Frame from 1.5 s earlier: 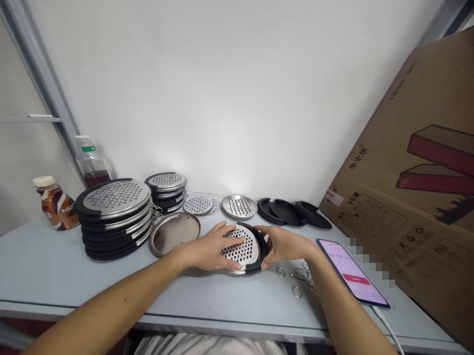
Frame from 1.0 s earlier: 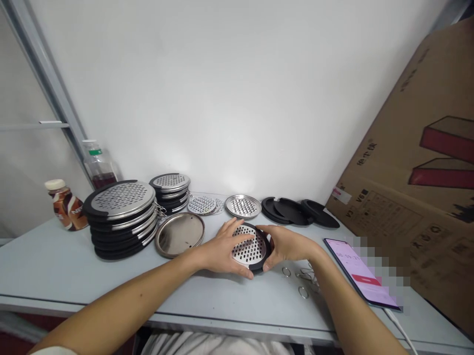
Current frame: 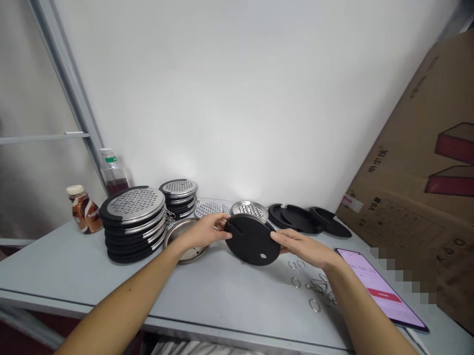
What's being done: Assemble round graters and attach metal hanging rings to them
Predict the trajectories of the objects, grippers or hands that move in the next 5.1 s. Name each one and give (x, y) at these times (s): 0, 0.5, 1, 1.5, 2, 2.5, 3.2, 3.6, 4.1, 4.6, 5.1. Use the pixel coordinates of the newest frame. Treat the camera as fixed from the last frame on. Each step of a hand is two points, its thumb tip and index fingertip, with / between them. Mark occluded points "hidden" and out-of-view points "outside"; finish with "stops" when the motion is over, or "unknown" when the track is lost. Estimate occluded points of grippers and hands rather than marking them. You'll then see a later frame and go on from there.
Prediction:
round steel grater with black base: (252, 240) (246, 264) stops
metal hanging ring: hidden hidden hidden (296, 236) hidden hidden hidden (277, 216) (249, 229) (245, 235) (246, 234)
metal hanging clip: hidden hidden hidden hidden hidden hidden (310, 290) (269, 222) (246, 229) (242, 235) (244, 236)
left hand: (233, 236)/(236, 223) (239, 235)/(240, 230) (243, 248)/(245, 232) (251, 262)/(256, 244) (304, 290)/(303, 280) (299, 287)/(299, 280) (311, 298)/(307, 295) (275, 229)/(271, 231) (248, 231)/(249, 228) (245, 231)/(245, 239) (247, 231)/(246, 238)
right hand: (271, 234)/(263, 245) (264, 247)/(260, 243) (272, 239)/(267, 230) (297, 238)/(292, 232) (296, 237)/(291, 232) (295, 237)/(290, 230) (296, 234)/(292, 229) (280, 215)/(273, 217) (253, 225)/(249, 225) (249, 235)/(245, 233) (252, 238)/(241, 229)

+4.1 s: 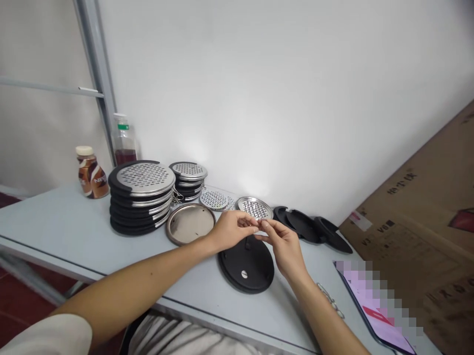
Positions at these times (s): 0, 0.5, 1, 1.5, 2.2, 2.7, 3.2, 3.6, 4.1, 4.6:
metal hanging ring: (259, 225) (254, 230) (255, 230) (262, 222) (254, 231) (254, 230) (253, 233) (253, 234) (261, 227) (258, 228)
left hand: (258, 226)/(258, 224) (256, 227)/(253, 234) (257, 227)/(254, 234) (258, 230)/(260, 222) (248, 226)/(256, 229) (250, 227)/(254, 228) (249, 228)/(256, 229) (246, 230)/(253, 231) (254, 225)/(257, 223) (253, 227)/(256, 225)
right hand: (265, 222)/(258, 221) (260, 232)/(254, 228) (261, 235)/(250, 224) (270, 227)/(261, 223) (257, 231)/(252, 240) (256, 232)/(256, 245) (256, 233)/(253, 233) (254, 235)/(257, 237) (267, 229)/(265, 226) (262, 229)/(262, 229)

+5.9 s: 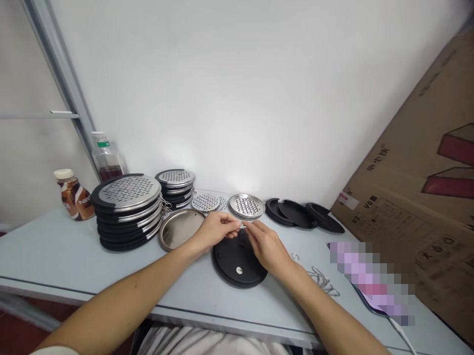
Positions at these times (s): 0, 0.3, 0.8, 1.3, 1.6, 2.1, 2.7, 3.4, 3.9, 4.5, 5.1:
left hand: (244, 224)/(242, 227) (245, 222)/(240, 227) (245, 223)/(249, 219) (246, 228)/(251, 221) (248, 230)/(249, 222) (250, 232)/(250, 221) (247, 235)/(248, 234) (244, 223)/(249, 225) (242, 220)/(244, 222) (244, 223)/(246, 221) (245, 224)/(249, 222)
right hand: (249, 231)/(240, 227) (253, 234)/(242, 221) (245, 226)/(242, 237) (246, 227)/(251, 239) (246, 228)/(255, 243) (246, 230)/(248, 244) (245, 234)/(241, 248) (246, 230)/(243, 241) (247, 229)/(243, 240) (251, 230)/(244, 226) (251, 232)/(243, 227)

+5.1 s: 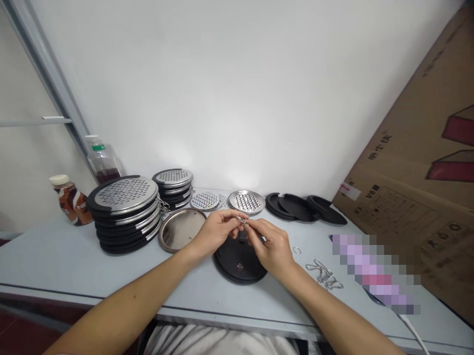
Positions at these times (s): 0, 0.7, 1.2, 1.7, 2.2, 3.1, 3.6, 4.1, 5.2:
metal hanging clip: (244, 222) (244, 222) (246, 218) (248, 216) (250, 229) (248, 224) (250, 232) hidden (253, 235)
left hand: (244, 220)/(248, 219) (239, 221)/(245, 219) (236, 217)/(241, 214) (241, 215)/(246, 214) (247, 229)/(250, 226) (240, 222)/(244, 220) (233, 229)/(239, 229) stops
right hand: (249, 228)/(242, 224) (253, 232)/(243, 222) (254, 222)/(248, 220) (252, 218)/(248, 215) (249, 219)/(240, 224) (252, 226)/(244, 222) (247, 231)/(239, 231) stops

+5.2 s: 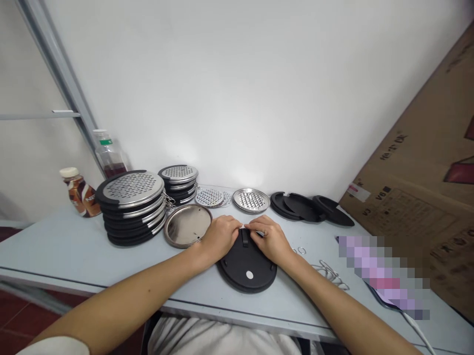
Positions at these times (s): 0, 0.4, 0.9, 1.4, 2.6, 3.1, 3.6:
round steel grater with black base: (247, 259) (247, 260) (247, 260) (246, 258) (252, 227) (242, 207) (236, 204)
metal hanging ring: (243, 226) (243, 226) (247, 227) (246, 223) (273, 212) (270, 207) (264, 211)
metal hanging clip: (258, 233) (258, 233) (259, 232) (260, 225) (277, 215) (274, 209) (272, 215)
left hand: (236, 229)/(244, 229) (237, 228)/(245, 227) (238, 228)/(247, 229) (244, 225)/(249, 220) (243, 217)/(246, 206) (231, 204)/(232, 200) (223, 192)/(223, 185)
right hand: (253, 230)/(242, 229) (253, 230)/(246, 233) (255, 230)/(251, 236) (256, 225)/(251, 223) (274, 209)/(274, 208) (274, 208)/(274, 211) (276, 214)/(274, 219)

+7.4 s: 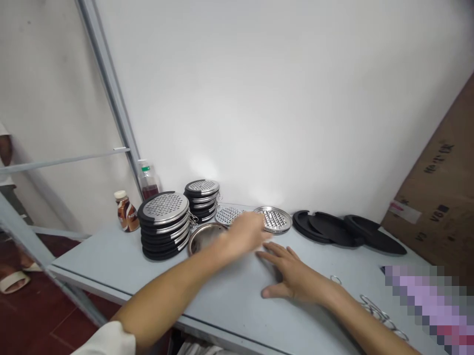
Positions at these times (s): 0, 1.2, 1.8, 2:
shallow steel plate: (207, 239) (227, 231) (275, 275) (272, 276)
right hand: (267, 292)/(259, 252) (283, 249)/(276, 242) (284, 254)/(288, 258) (284, 255)/(288, 260)

